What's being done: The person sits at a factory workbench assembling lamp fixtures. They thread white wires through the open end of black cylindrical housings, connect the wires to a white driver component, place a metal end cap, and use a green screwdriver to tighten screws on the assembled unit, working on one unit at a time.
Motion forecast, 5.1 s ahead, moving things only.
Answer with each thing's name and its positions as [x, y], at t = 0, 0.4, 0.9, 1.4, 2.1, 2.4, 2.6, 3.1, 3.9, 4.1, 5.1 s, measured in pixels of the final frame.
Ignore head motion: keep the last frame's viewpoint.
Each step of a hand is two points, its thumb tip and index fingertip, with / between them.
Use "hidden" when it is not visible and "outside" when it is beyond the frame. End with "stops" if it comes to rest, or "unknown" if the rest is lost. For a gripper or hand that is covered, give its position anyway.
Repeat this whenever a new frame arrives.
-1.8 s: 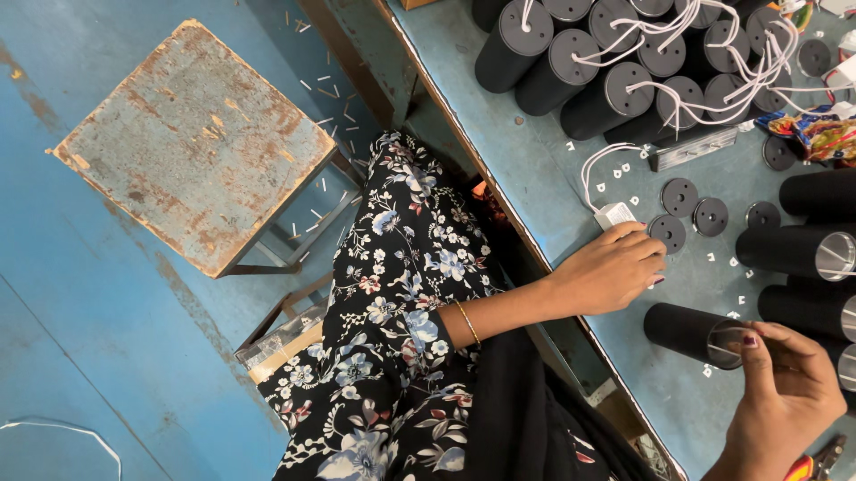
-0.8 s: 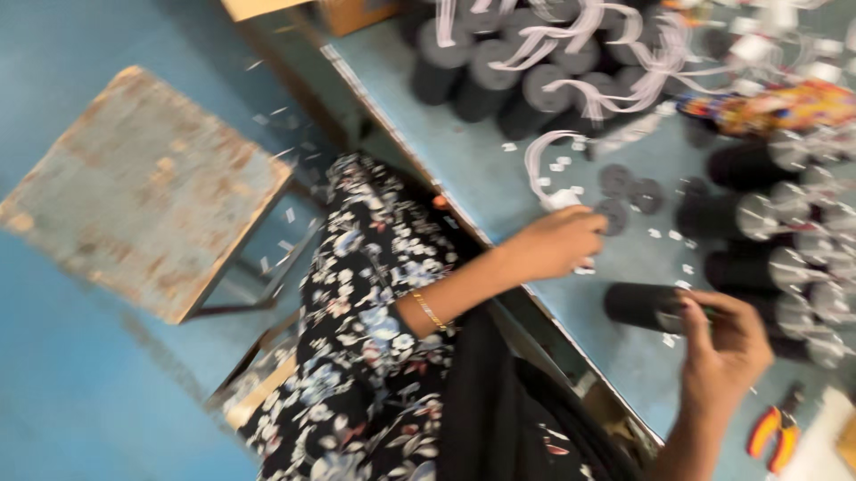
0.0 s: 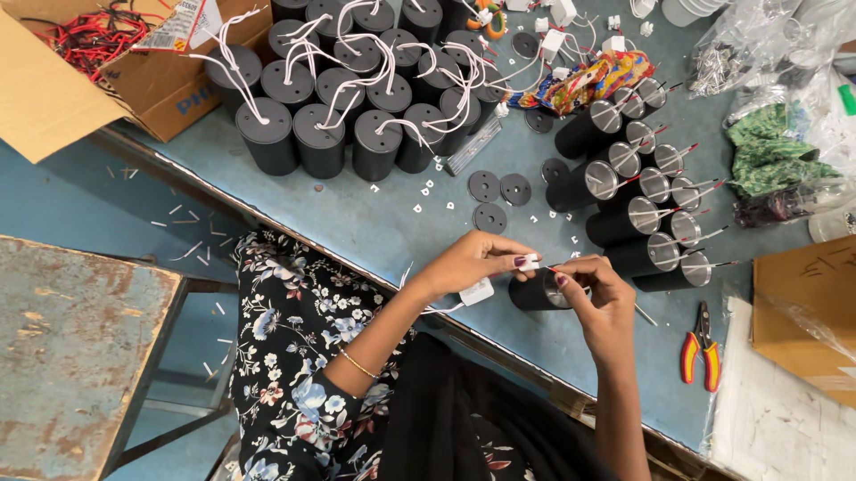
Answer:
black cylindrical lamp housing: [540, 290] [541, 281] [542, 277] [542, 288] [541, 297] [536, 302] [532, 305] [533, 308] [538, 310] [528, 313] [531, 318]
white driver with wires and connector: [476, 290] [476, 282] [484, 280] hidden hidden hidden hidden hidden hidden hidden [570, 357]
left hand: [525, 262]/[539, 257] [524, 260]/[535, 250] [534, 265]/[541, 253] [540, 277]/[545, 269] [521, 279]/[529, 270] [513, 287]/[523, 274] [513, 291]/[522, 277] [513, 297]/[522, 289] [524, 295]/[527, 282] [521, 291]/[517, 275] [539, 350]/[546, 267]
right hand: [561, 279]/[561, 272] [556, 270]/[556, 266] [558, 268]/[560, 265] [561, 285]/[560, 282] [576, 301]/[595, 277] [571, 305]/[579, 296] [545, 307]/[548, 297] [542, 307]/[544, 300] [541, 302]/[544, 294] [541, 295]/[545, 289] [579, 375]/[572, 341]

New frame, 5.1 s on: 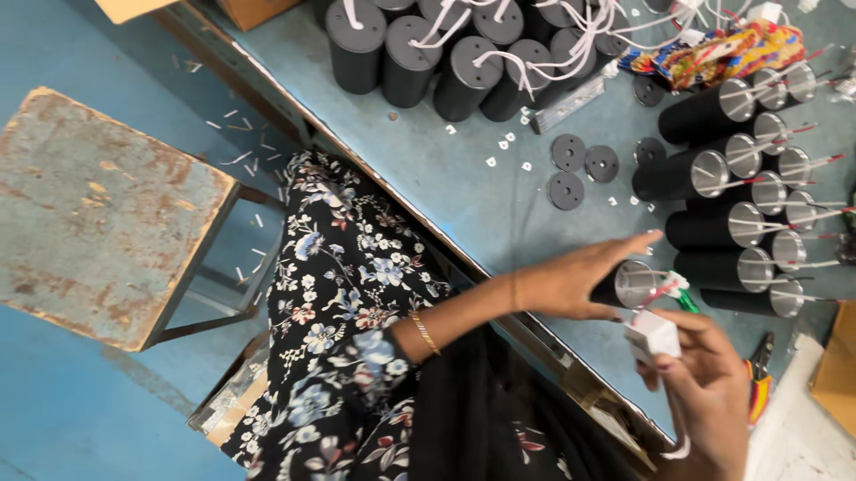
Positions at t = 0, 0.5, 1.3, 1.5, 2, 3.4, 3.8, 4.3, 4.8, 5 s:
black cylindrical lamp housing: [622, 285] [555, 232] [547, 224] [544, 227] [544, 231] [521, 237] stops
white driver with wires and connector: [653, 335] [647, 301] [666, 267] [667, 258] [660, 255] [607, 262] [597, 255] [558, 239] [566, 224] [555, 222]
left hand: [622, 319]/[660, 234] [584, 269]/[584, 210] [529, 242]/[584, 186] [536, 254]/[564, 200] [557, 279]/[567, 192] [566, 231]/[573, 214] [558, 214]/[557, 202] [567, 201]/[547, 186] [568, 194]/[560, 172] [566, 188]/[549, 167]
right hand: [660, 355]/[659, 320] [642, 320]/[654, 290] [671, 284]/[667, 264] [673, 275]/[664, 260] [681, 265]/[669, 251] [613, 277]/[621, 255] [596, 272]/[605, 248] [557, 250]/[565, 232] [550, 227]/[578, 213] [539, 228]/[568, 223]

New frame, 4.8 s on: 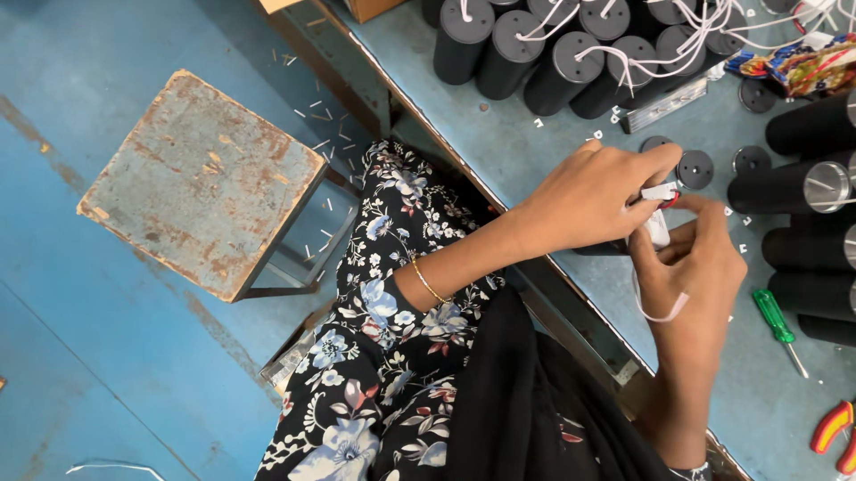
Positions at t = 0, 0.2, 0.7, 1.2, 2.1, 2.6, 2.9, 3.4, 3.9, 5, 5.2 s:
white driver with wires and connector: [654, 228] [642, 226] [628, 224] [628, 228] [630, 226] [630, 229] [628, 231] [630, 233] [630, 234] [631, 237] [630, 229]
left hand: [660, 197]/[655, 174] [658, 191]/[642, 169] [641, 200]/[631, 172] [641, 205]/[635, 178] [642, 203]/[644, 186] [650, 193]/[657, 181] [649, 198]/[661, 184] [652, 197]/[658, 186] [644, 203]/[657, 190] [641, 208]/[663, 193] [636, 205]/[657, 193]
right hand: [635, 231]/[668, 219] [623, 231]/[656, 229] [627, 248]/[650, 228] [622, 243]/[647, 219] [638, 247]/[647, 234] [628, 250]/[650, 240] [627, 254]/[644, 236] [628, 262]/[642, 242] [629, 262]/[642, 240] [633, 268]/[644, 249] [634, 258]/[643, 234]

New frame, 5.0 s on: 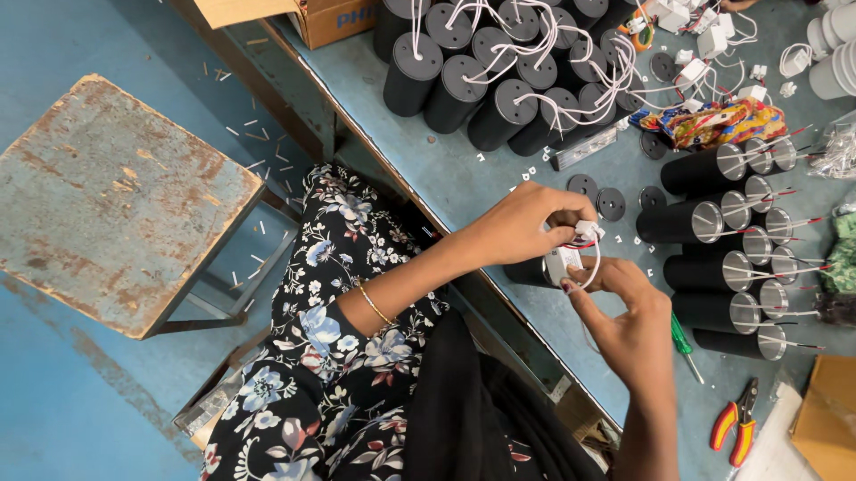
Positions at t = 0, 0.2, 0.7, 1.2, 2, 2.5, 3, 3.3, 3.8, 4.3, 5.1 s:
white driver with wires and connector: [564, 262] [564, 255] [564, 256] [550, 264] stops
left hand: [572, 236]/[590, 223] [568, 233]/[584, 223] [556, 237]/[561, 224] [536, 280]/[552, 235] [539, 291]/[558, 239] [532, 287]/[557, 242] [531, 293]/[554, 247] [537, 294]/[550, 248] [539, 292]/[556, 242] [539, 292]/[564, 241] [540, 292]/[571, 240]
right hand: [567, 290]/[576, 272] [568, 281]/[574, 260] [564, 278]/[571, 264] [566, 297]/[564, 279] [560, 299]/[561, 275] [534, 293]/[562, 266] [543, 300]/[553, 271] [575, 290]/[579, 266] [588, 269]/[594, 250] [576, 275]/[588, 255] [569, 272]/[583, 267]

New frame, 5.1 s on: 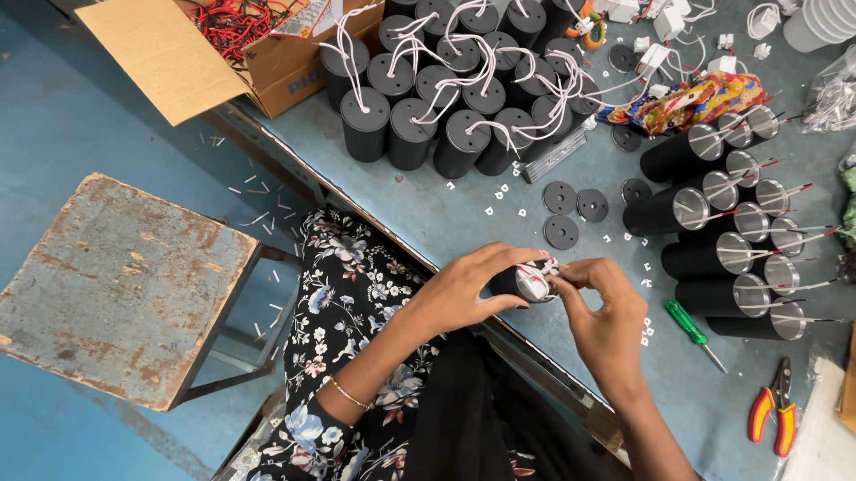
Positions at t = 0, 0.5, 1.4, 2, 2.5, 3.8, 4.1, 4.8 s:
left hand: [523, 308]/[542, 252] [521, 308]/[545, 253] [535, 272]/[548, 242] [532, 266]/[556, 250] [529, 273]/[560, 258] [542, 305]/[538, 256] [546, 305]/[545, 253] [546, 277]/[535, 254]
right hand: [552, 281]/[565, 274] [570, 278]/[566, 271] [563, 277]/[576, 262] [568, 281]/[573, 259] [566, 288]/[574, 268] [562, 279]/[558, 261] stops

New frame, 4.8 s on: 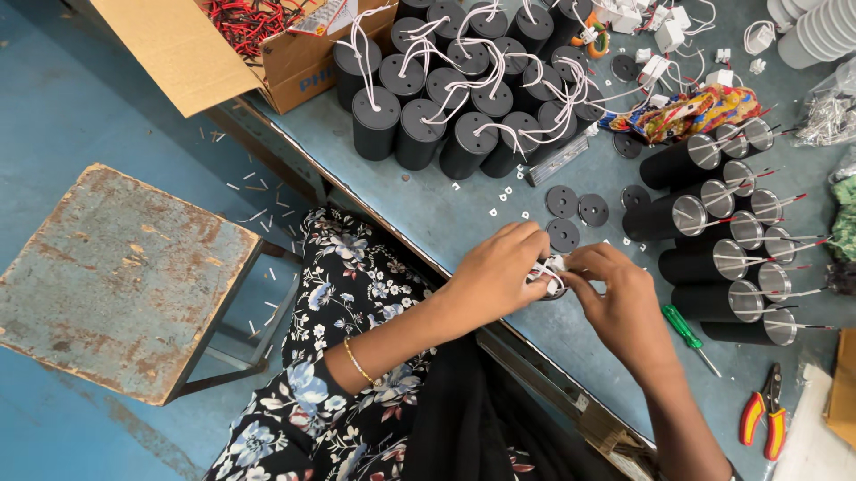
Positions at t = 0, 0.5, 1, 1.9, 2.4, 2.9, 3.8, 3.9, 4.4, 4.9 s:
black cylindrical lamp housing: [538, 278] [535, 280] [535, 281] [531, 279] [526, 282] [530, 284] [531, 294] stops
white driver with wires and connector: [548, 279] [547, 281] [547, 283] [544, 282] [541, 282] [540, 288] [539, 295] stops
left hand: [548, 279]/[538, 255] [542, 275]/[533, 257] [545, 277]/[536, 257] [539, 273]/[537, 251] [531, 286]/[532, 261] [528, 279]/[528, 271] [539, 320]/[534, 274] [537, 322]/[537, 276] [533, 323]/[540, 297] [538, 323]/[539, 298]
right hand: [565, 277]/[568, 264] [564, 279]/[567, 265] [564, 283]/[558, 266] [560, 291]/[553, 273] [558, 288]/[552, 274] [555, 297]/[548, 276] [565, 293]/[561, 279] [564, 295]/[558, 279] [563, 309]/[556, 295] [575, 312]/[563, 290]

